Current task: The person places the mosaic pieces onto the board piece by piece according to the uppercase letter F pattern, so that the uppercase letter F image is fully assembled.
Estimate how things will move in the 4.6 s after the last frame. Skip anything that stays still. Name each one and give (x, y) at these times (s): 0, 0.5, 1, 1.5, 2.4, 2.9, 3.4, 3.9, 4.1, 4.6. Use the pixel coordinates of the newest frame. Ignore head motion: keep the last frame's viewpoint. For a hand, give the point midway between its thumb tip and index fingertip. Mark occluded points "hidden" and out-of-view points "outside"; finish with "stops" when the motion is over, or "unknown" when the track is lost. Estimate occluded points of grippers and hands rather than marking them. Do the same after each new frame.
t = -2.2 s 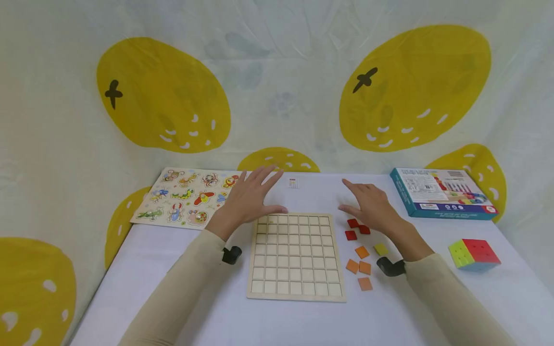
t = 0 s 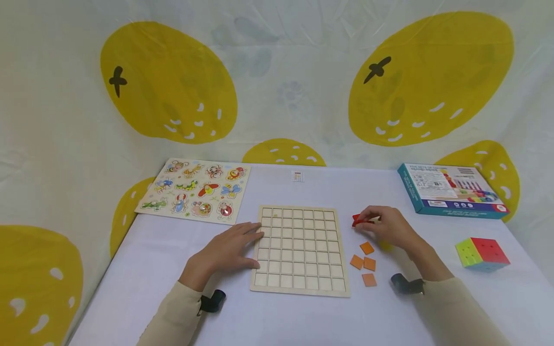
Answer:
red square tile: (357, 223) (351, 213) (336, 208) (306, 216) (287, 221) stops
right hand: (364, 226) (359, 214) (343, 211) (312, 218) (293, 225) (293, 225) (293, 224) (293, 224) (293, 224) (306, 218)

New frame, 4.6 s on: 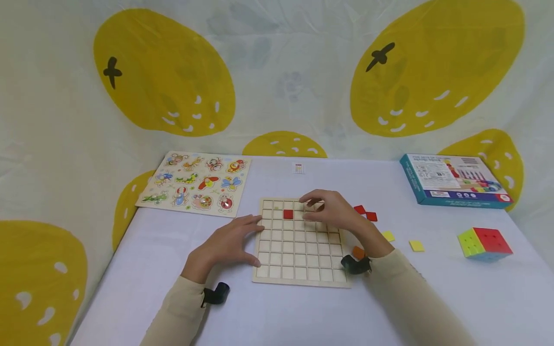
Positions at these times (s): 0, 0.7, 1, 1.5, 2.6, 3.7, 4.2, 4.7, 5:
red square tile: (359, 210) (359, 210) (359, 209) (359, 209) (354, 201) (313, 207) (299, 212) stops
right hand: (307, 211) (357, 202) (363, 210) (366, 212) (361, 202) (318, 211) (304, 215) stops

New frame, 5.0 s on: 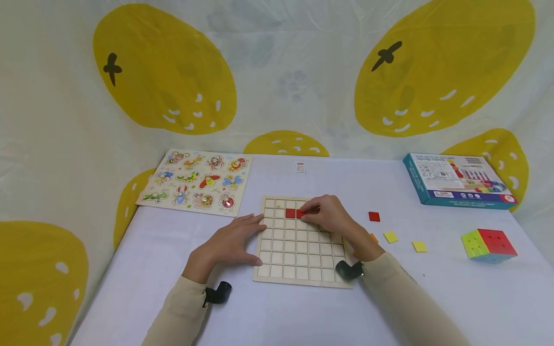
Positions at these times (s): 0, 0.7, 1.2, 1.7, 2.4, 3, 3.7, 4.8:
red square tile: (374, 216) (374, 216) (374, 216) (374, 216) (374, 216) (374, 215) (374, 214) (355, 197)
right hand: (306, 216) (307, 216) (307, 216) (314, 210) (372, 207) (380, 217) (381, 216) (364, 198)

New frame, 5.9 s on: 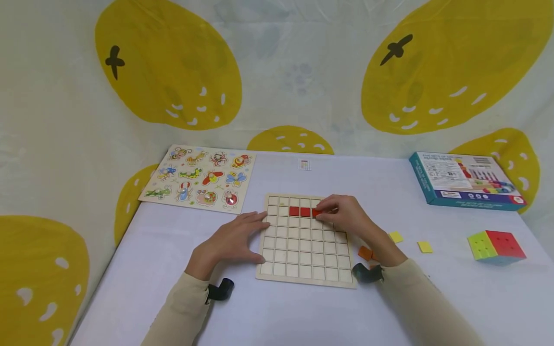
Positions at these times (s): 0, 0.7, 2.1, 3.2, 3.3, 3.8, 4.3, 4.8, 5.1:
orange square tile: hidden hidden hidden (376, 238) (375, 238) (376, 238) (377, 236) (371, 225) (357, 220)
right hand: (322, 214) (321, 215) (331, 213) (379, 237) (380, 239) (380, 240) (380, 237) (377, 228) (365, 223)

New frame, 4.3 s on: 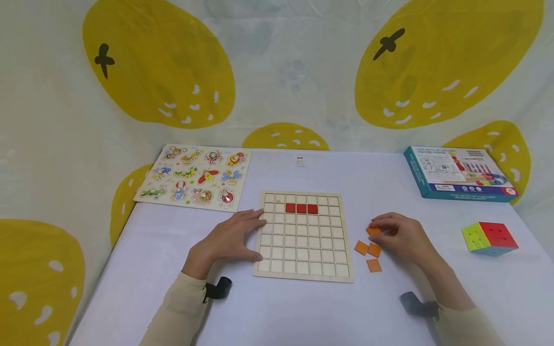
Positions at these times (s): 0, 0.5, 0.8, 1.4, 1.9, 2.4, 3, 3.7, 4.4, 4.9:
orange square tile: (373, 231) (366, 221) (353, 216) (323, 212) (302, 216) (291, 217) stops
right hand: (376, 232) (373, 223) (360, 219) (330, 214) (308, 217) (296, 220) (296, 222) (295, 222) (305, 217) (356, 212)

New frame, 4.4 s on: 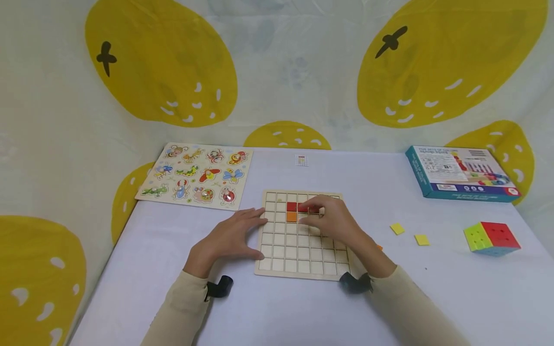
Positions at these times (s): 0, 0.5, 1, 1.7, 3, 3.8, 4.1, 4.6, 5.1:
orange square tile: (379, 248) (379, 248) (379, 248) (376, 245) (363, 221) (317, 224) (303, 227) (293, 226) (292, 226)
right hand: (306, 216) (357, 212) (377, 236) (380, 247) (371, 224) (324, 227) (309, 230) (299, 231) (299, 231)

